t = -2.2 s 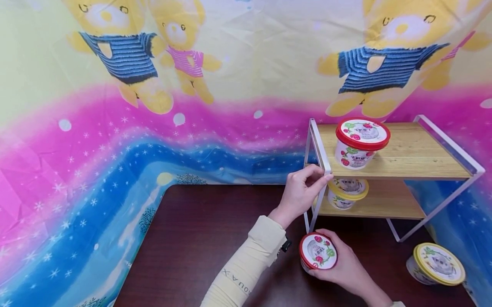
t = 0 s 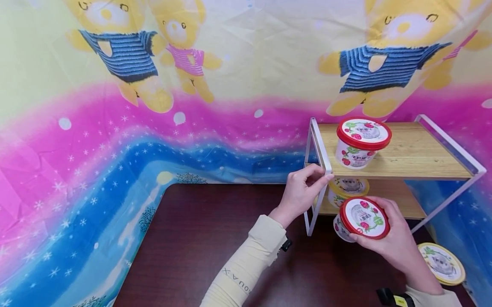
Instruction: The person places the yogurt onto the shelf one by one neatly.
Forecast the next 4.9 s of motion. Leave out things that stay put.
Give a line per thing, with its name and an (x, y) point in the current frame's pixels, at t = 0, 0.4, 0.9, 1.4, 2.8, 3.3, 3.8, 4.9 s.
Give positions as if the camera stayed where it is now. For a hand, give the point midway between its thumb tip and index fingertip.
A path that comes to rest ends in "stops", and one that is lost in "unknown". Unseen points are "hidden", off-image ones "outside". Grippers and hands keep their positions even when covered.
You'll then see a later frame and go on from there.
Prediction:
red-lidded yogurt cup: (361, 220) (373, 214) (389, 208) (406, 203) hidden hidden hidden (443, 143)
right hand: (366, 214) (377, 209) (394, 204) (411, 200) unknown

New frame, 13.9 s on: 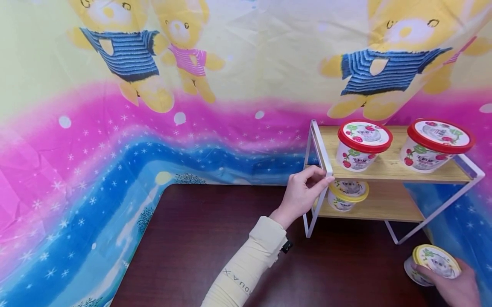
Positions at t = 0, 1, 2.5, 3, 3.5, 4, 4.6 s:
yellow-lidded yogurt cup: (433, 266) (434, 257) (433, 243) (431, 236) (427, 228) (425, 219) (420, 211)
right hand: (443, 267) (444, 257) (444, 240) (444, 233) (439, 223) (436, 216) (430, 207)

